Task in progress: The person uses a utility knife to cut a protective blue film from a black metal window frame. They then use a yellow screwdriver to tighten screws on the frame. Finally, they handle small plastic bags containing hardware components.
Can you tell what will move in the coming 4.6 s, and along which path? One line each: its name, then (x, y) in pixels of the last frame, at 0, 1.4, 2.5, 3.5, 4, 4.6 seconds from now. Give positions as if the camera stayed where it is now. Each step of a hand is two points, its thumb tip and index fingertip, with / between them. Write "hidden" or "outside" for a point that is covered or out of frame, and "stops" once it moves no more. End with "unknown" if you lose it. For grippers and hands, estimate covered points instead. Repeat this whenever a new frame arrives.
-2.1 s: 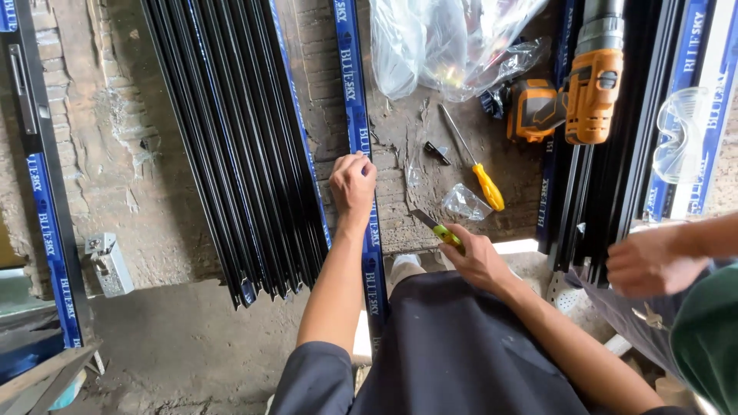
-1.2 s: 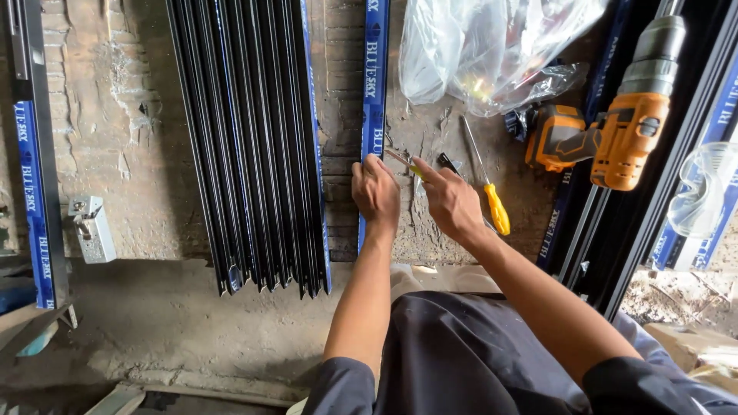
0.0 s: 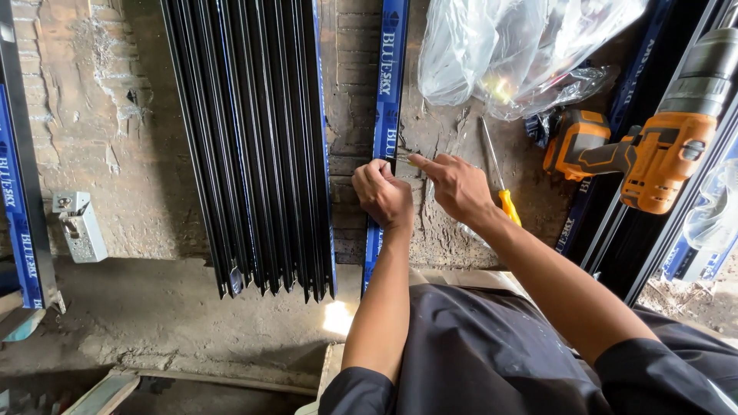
yellow-green utility knife: (422, 165) (405, 127) (392, 132) (412, 295) (412, 277) (457, 226)
black metal frame bar with blue film: (379, 202) (376, 199) (380, 197) (377, 215) (377, 215) (381, 226)
strip of blue protective film: hidden (367, 183) (367, 252) (371, 300) (372, 304) (377, 355)
left hand: (381, 165)/(384, 166) (364, 184)/(368, 182) (347, 284)/(361, 289) (374, 309)/(380, 315) (381, 327)/(390, 336) (379, 354)/(370, 333)
right hand: (433, 166)/(413, 156) (397, 140)/(401, 119) (375, 168)/(400, 136) (409, 299)/(401, 281) (408, 280)/(409, 271) (457, 233)/(458, 223)

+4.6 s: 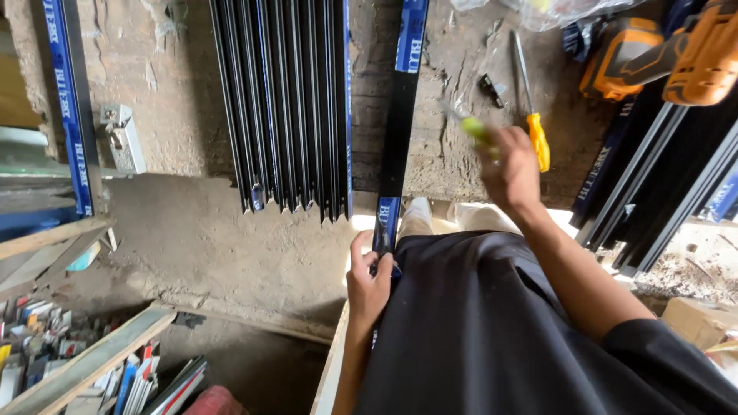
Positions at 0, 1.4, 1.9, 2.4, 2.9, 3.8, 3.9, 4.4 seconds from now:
yellow-green utility knife: (476, 130) (587, 114) (579, 105) (562, 93) (577, 123) (559, 151) (560, 150) (551, 97)
black metal frame bar with blue film: (398, 133) (413, 135) (399, 134) (395, 129) (388, 117) (403, 97) stops
strip of blue protective film: (386, 267) (454, 221) (567, 124) (547, 46) stops
strip of blue protective film: hidden hidden hidden (398, 132) (396, 88) (406, 121) (404, 125) hidden
left hand: (387, 257)/(380, 238) (478, 226)/(466, 218) (400, 212)/(384, 178) (376, 200)/(370, 180) (391, 121)/(392, 113) (409, 55)/(412, 52) stops
right hand: (477, 148)/(479, 136) (471, 222)/(467, 227) (575, 133)/(573, 111) (542, 123)/(551, 104) (568, 145)/(576, 132) (545, 178)/(539, 159) (546, 176)/(540, 157) (520, 125)/(525, 95)

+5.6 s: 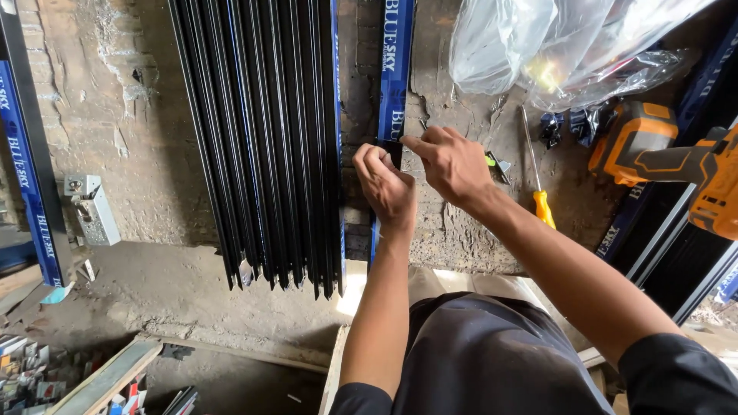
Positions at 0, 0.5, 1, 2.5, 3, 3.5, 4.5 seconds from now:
yellow-green utility knife: (444, 151) (443, 150) (421, 134) (443, 284) (417, 269) (438, 241) (553, 199)
black metal frame bar with blue film: (384, 196) (385, 197) (382, 195) (385, 213) (385, 213) (385, 213) (384, 196)
strip of blue protective film: hidden hidden (370, 169) (377, 298) (376, 301) (369, 322) (362, 251)
left hand: (380, 155)/(385, 155) (371, 161)/(378, 160) (360, 171)/(366, 164) (378, 317)/(370, 316) (378, 324)/(381, 324) (375, 336)/(377, 337) (389, 268)/(374, 263)
right hand: (433, 144)/(401, 136) (429, 146)/(396, 134) (412, 144)/(398, 135) (449, 305)/(433, 286) (415, 294)/(407, 283) (432, 266)/(428, 262) (563, 239)/(576, 215)

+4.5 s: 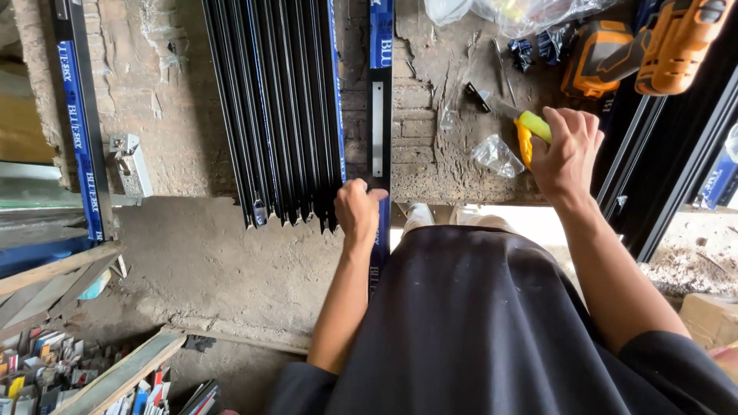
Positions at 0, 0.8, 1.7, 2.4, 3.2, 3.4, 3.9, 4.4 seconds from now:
yellow-green utility knife: (534, 124) (550, 120) stops
strip of blue protective film: (364, 194) (447, 183) (565, 35) (555, 41) stops
small clear plastic bag: (497, 156) (497, 156) (497, 156) (508, 156) (503, 160) (517, 146) (539, 142) (509, 136)
small black latch piece: (477, 98) (477, 98) (477, 98) (477, 98) (477, 98) (477, 98) (510, 94) (516, 137)
left hand: (386, 194)/(372, 192) (469, 199)/(451, 134) (494, 168)/(497, 149) (512, 160)/(521, 156) (528, 157)/(538, 145) (511, 111)/(522, 106) (520, 88)/(513, 89) (528, 129)/(525, 134)
right hand: (538, 144)/(546, 117) (457, 176)/(459, 163) (554, 91)/(591, 39) (517, 162)/(514, 161) (531, 157)/(530, 156) (551, 152)/(545, 158) (575, 141)/(571, 145) (548, 133)/(545, 131)

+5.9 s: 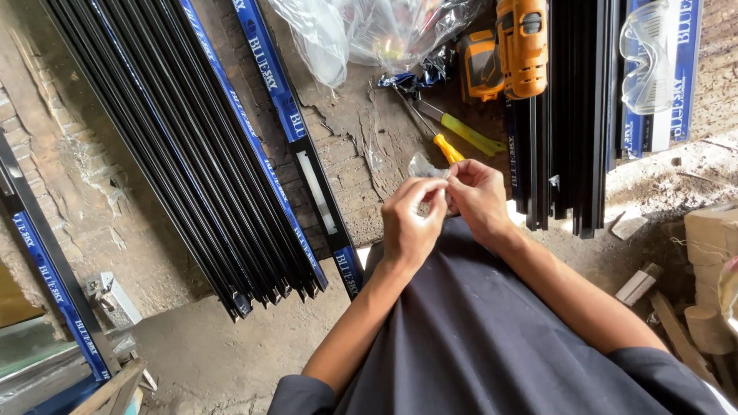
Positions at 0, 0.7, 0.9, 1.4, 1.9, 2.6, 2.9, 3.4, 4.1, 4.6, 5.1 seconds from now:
small clear plastic bag: (429, 172) (477, 182) (477, 179) (458, 180) (458, 175) (455, 184) (458, 198) (432, 156) stops
large translucent plastic bag of hardware: (363, 29) (363, 29) (363, 29) (363, 29) (363, 29) (363, 29) (363, 29) (363, 29) outside outside outside
left hand: (438, 189)/(442, 183) (401, 145)/(404, 148) (412, 183)/(418, 184) (409, 183)/(411, 182) (459, 187)/(458, 183) (444, 192)/(443, 180) (446, 194)/(442, 177) (361, 168)/(364, 176) (378, 29)/(395, 21) (382, 7)/outside (289, 8)/(289, 3)
right hand: (443, 178)/(444, 178) (486, 188)/(486, 190) (484, 181)/(486, 183) (469, 180)/(471, 175) (467, 182)/(464, 183) (467, 193)/(464, 195) (465, 182)/(461, 182) (454, 186)/(451, 182) (411, 30)/(428, 3) (390, 64)/(387, 49) outside

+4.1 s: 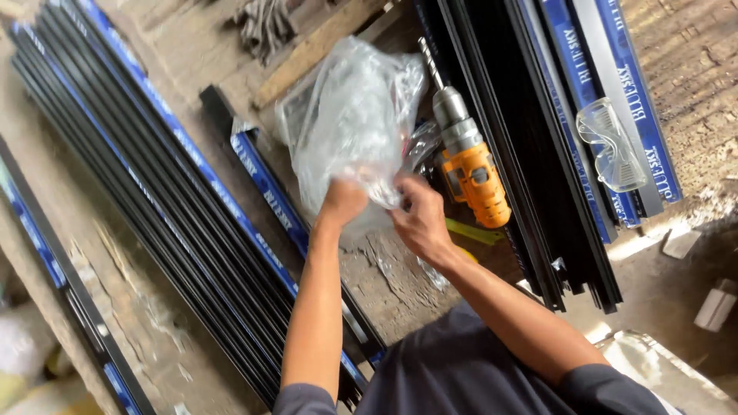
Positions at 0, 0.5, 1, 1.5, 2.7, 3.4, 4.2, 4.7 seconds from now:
large translucent plastic bag of hardware: (355, 133) (345, 133) (327, 149) (330, 187) stops
dark window lock in clear plastic sleeve: hidden hidden (291, 256) (382, 332) (420, 359) (429, 356) (433, 369) (396, 338)
left hand: (361, 183)/(374, 171) (359, 172)/(353, 166) (283, 249)/(283, 228) (392, 362)/(369, 328) (415, 353)/(417, 352) (427, 349)/(431, 347) (419, 362)/(429, 371) (401, 346)/(394, 308)
right hand: (383, 207)/(391, 184) (373, 231)/(367, 222) (342, 178)/(326, 170) (386, 296)/(376, 284) (430, 352)/(425, 353) (437, 336)/(429, 347) (421, 329)/(423, 348) (406, 308)/(397, 293)

